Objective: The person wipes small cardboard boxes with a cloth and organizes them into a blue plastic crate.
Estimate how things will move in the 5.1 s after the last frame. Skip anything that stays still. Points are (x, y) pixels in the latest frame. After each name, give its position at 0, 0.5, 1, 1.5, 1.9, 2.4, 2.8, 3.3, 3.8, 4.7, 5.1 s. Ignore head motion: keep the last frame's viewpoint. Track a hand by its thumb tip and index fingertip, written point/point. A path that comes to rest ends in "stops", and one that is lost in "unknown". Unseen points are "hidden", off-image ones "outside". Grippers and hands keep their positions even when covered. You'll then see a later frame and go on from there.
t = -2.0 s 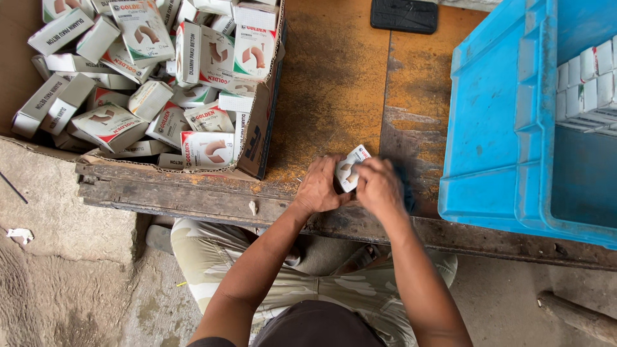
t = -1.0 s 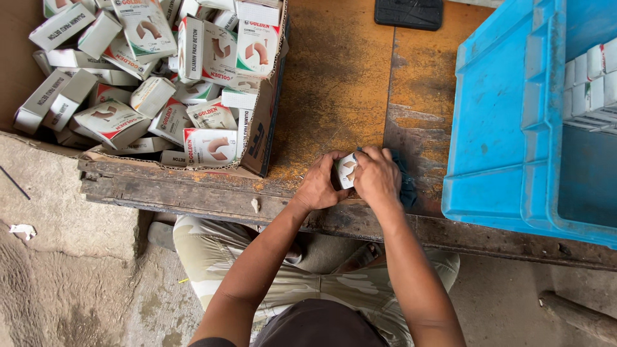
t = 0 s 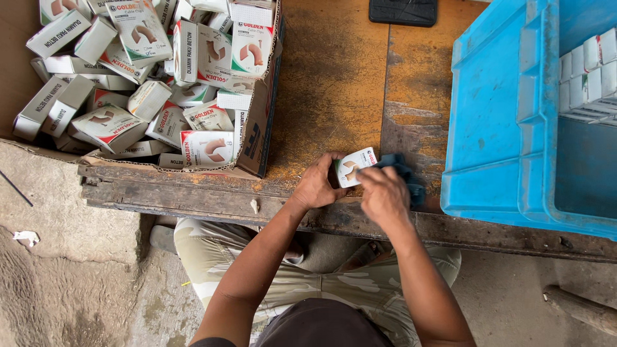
dark blue cloth: (405, 179) (404, 181) (406, 192) (409, 187) (407, 190) (397, 186) (391, 184) (383, 173) (371, 188) (389, 166) (377, 161)
left hand: (347, 191)/(341, 159) (347, 191)/(342, 159) (347, 192)/(341, 161) (348, 190)/(342, 160) (355, 197)/(354, 161) (346, 177)/(351, 162) (347, 179)/(349, 162) (347, 178)/(349, 163) (347, 177)/(349, 160) (345, 174)/(338, 160) (344, 175)/(341, 163)
right hand: (369, 189)/(356, 180) (361, 192)/(352, 179) (372, 191)/(363, 177) (376, 189)/(371, 169) (383, 179)/(383, 164) (377, 176)/(374, 157) (353, 185)/(346, 171) (371, 176)/(365, 158) (385, 173)/(376, 156) (362, 184)/(353, 172) (365, 176)/(360, 165)

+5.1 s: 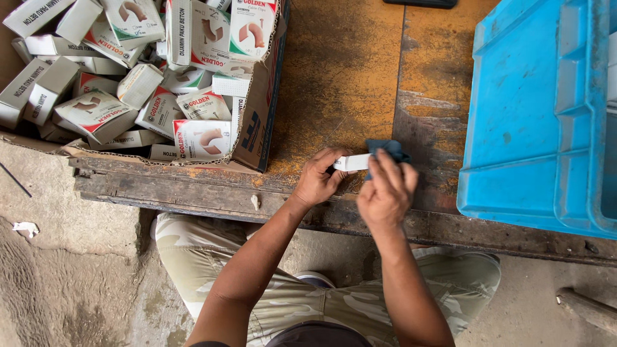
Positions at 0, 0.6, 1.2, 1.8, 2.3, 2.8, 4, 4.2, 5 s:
small white Golden cardboard box: (355, 162) (352, 158) (358, 154) (357, 152) (360, 156) (366, 154) (361, 163) (354, 166) (341, 164)
dark blue cloth: (389, 154) (372, 177) (378, 170) (384, 163) (383, 199) (385, 203) (381, 200) (376, 203) (385, 185)
left hand: (351, 169)/(348, 157) (338, 160)/(334, 132) (353, 181)/(347, 141) (352, 178)/(347, 143) (354, 179)/(348, 144) (360, 174)/(363, 154) (356, 178)/(353, 161) (344, 179)/(342, 164) (316, 165)/(323, 152)
right hand: (375, 171)/(369, 159) (385, 172)/(381, 156) (369, 175)/(361, 161) (361, 176)/(353, 160) (378, 171)/(374, 153) (391, 174)/(389, 159) (397, 175)/(388, 161) (368, 177)/(376, 148) (349, 184)/(358, 160)

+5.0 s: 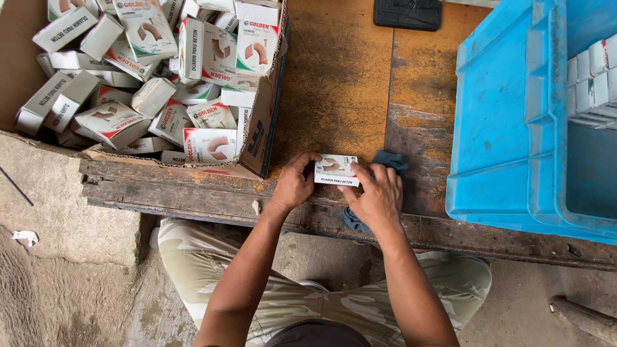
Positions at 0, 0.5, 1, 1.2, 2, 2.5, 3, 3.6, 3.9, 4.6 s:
small white Golden cardboard box: (337, 170) (344, 171) (345, 164) (345, 165) (344, 161) (345, 163) (346, 160) (344, 157) (346, 158) (380, 122)
left hand: (314, 171)/(321, 158) (329, 186)/(329, 157) (335, 183)/(332, 156) (335, 183)/(332, 158) (337, 179)/(335, 158) (340, 182)/(335, 152) (339, 178)/(336, 156) (340, 175)/(349, 160) (341, 175)/(347, 159) (376, 142)/(382, 121)
right hand: (345, 189)/(353, 166) (348, 193)/(365, 164) (344, 184)/(357, 154) (344, 184)/(357, 157) (347, 180)/(352, 159) (349, 181)/(353, 161) (348, 178)/(353, 162) (347, 175)/(347, 158) (348, 174)/(349, 157) (384, 159)/(384, 122)

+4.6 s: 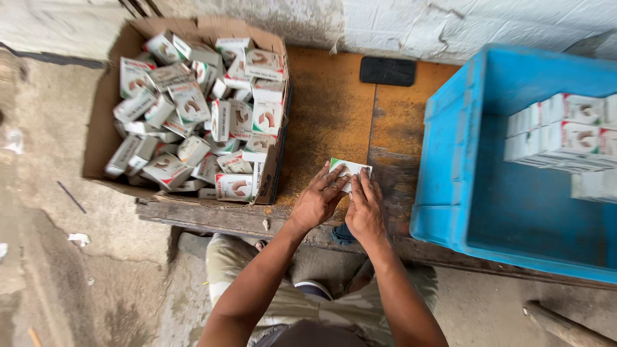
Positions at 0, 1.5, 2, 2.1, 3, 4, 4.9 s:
small white Golden cardboard box: (350, 175) (443, 145) (512, 145) (532, 144) (511, 135) (499, 140) (503, 129)
left hand: (347, 191)/(350, 178) (508, 152)/(516, 118) (616, 152)/outside outside (576, 129)/(576, 110) (557, 129)/(553, 111) (587, 119)/(592, 103)
right hand: (355, 199)/(354, 175) (518, 164)/(521, 126) outside outside (591, 131)/(594, 110) (571, 136)/(571, 116) (616, 111)/outside

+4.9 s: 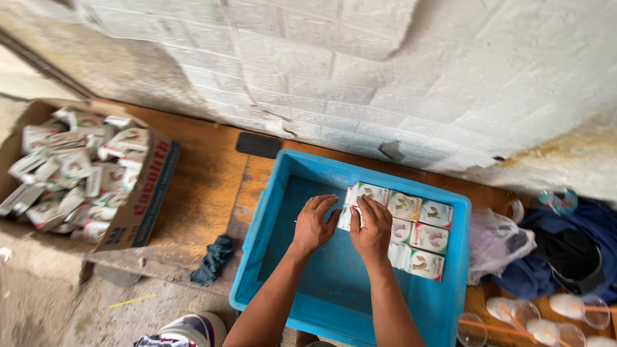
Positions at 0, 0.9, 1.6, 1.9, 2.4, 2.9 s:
left hand: (338, 210)/(339, 199) (85, 250)/(66, 243) (11, 225)/outside (8, 203)/outside outside (23, 161)/(8, 153)
right hand: (352, 208)/(357, 198) (84, 239)/(80, 228) (20, 214)/(12, 202) (13, 190)/outside (3, 158)/outside (34, 156)/(27, 143)

